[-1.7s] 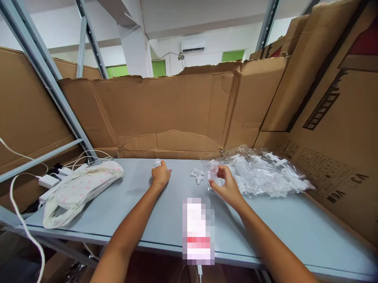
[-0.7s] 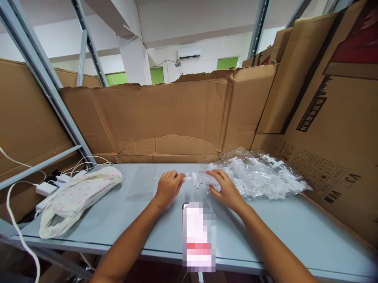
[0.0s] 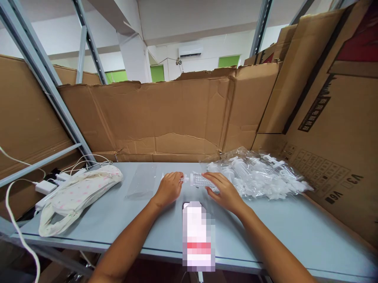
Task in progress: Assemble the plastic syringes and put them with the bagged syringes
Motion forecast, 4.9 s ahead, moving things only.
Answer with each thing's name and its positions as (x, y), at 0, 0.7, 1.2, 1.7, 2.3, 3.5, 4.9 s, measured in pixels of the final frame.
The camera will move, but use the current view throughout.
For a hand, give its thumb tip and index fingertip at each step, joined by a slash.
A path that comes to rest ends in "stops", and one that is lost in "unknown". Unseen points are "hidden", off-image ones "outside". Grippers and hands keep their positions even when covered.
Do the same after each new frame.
clear plastic syringe: (204, 180) (203, 182) (204, 186) (202, 188) (201, 195) (199, 177) (188, 177)
small white syringe cap: (185, 178) (185, 183) (186, 185) (189, 184) hidden (177, 179) (166, 171)
left hand: (181, 182)/(183, 179) (184, 186)/(186, 186) (185, 188)/(187, 188) (183, 186)/(188, 184) (184, 186)/(189, 188) (182, 178)/(185, 177) (188, 179)/(198, 185)
right hand: (209, 187)/(201, 176) (208, 189)/(200, 179) (207, 192)/(200, 181) (204, 189)/(198, 184) (200, 187)/(196, 194) (223, 176)/(210, 167) (203, 184)/(199, 180)

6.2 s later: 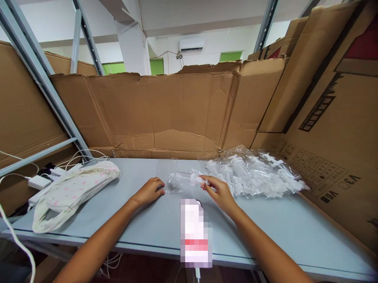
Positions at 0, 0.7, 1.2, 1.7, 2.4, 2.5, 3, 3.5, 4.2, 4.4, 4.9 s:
clear plastic syringe: (189, 180) (189, 183) (189, 184) (189, 184) (192, 189) (192, 189) (190, 186) (190, 185) (193, 188) (194, 185) (197, 179)
small white syringe cap: (172, 176) (175, 178) (175, 179) (175, 179) (175, 191) (175, 191) hidden hidden hidden hidden hidden
clear plastic bag: (167, 178) (166, 179) (165, 180) (165, 178) (165, 178) (165, 178) (166, 177) (169, 173) (173, 171) (176, 173) (173, 174)
left hand: (164, 192)/(166, 188) (160, 191)/(160, 193) (158, 215)/(158, 215) (168, 190)/(171, 194) (163, 194)/(167, 193) (163, 194)/(165, 194) (170, 183)/(170, 184) (175, 177)/(174, 179) (190, 180)/(189, 184) (199, 184)/(199, 180) (195, 196)/(198, 196)
right hand: (203, 184)/(198, 179) (202, 189)/(194, 184) (201, 189)/(194, 185) (201, 190)/(193, 187) (203, 188)/(198, 187) (203, 190)/(197, 188) (201, 191)/(196, 188) (202, 192)/(194, 186) (199, 193)/(191, 184) (202, 189)/(195, 181) (204, 182)/(198, 176)

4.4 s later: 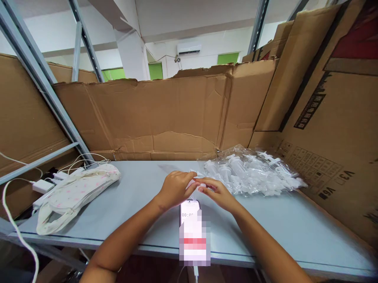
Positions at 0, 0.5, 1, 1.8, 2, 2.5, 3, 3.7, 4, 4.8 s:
clear plastic syringe: (191, 185) (194, 179) (191, 185) (192, 184) (193, 186) (195, 185) (198, 183) (209, 171) (217, 169) (202, 178)
clear plastic bag: (172, 173) (170, 174) (177, 174) (175, 177) (176, 181) (177, 190) (197, 181) (219, 159) (216, 159) (214, 162)
left hand: (196, 184)/(196, 180) (193, 196)/(195, 195) (188, 196)/(195, 198) (188, 196)/(188, 205) (186, 187)/(192, 194) (201, 179)/(213, 179) (199, 155)/(207, 146) (204, 152)/(197, 134) (173, 167)/(172, 160) (184, 179)/(190, 176)
right hand: (199, 188)/(193, 181) (201, 182)/(195, 176) (197, 189)/(193, 183) (197, 187)/(193, 183) (195, 190)/(191, 186) (199, 187)/(199, 187) (234, 172)/(203, 166) (214, 175)/(211, 169) (221, 171)/(222, 173) (213, 178)/(209, 165)

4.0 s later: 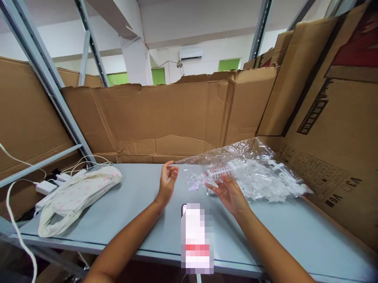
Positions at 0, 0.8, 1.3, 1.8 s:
clear plastic syringe: (220, 173) (205, 182) (204, 182) (208, 187)
clear plastic bag: (219, 163) (217, 166) (215, 166) (213, 168)
left hand: (175, 171)/(174, 164) (186, 183)/(193, 180) (185, 180)/(193, 178) (194, 191)/(201, 186)
right hand: (224, 175)/(225, 177) (216, 182)/(211, 169) (214, 180)/(211, 168) (214, 178)/(211, 171)

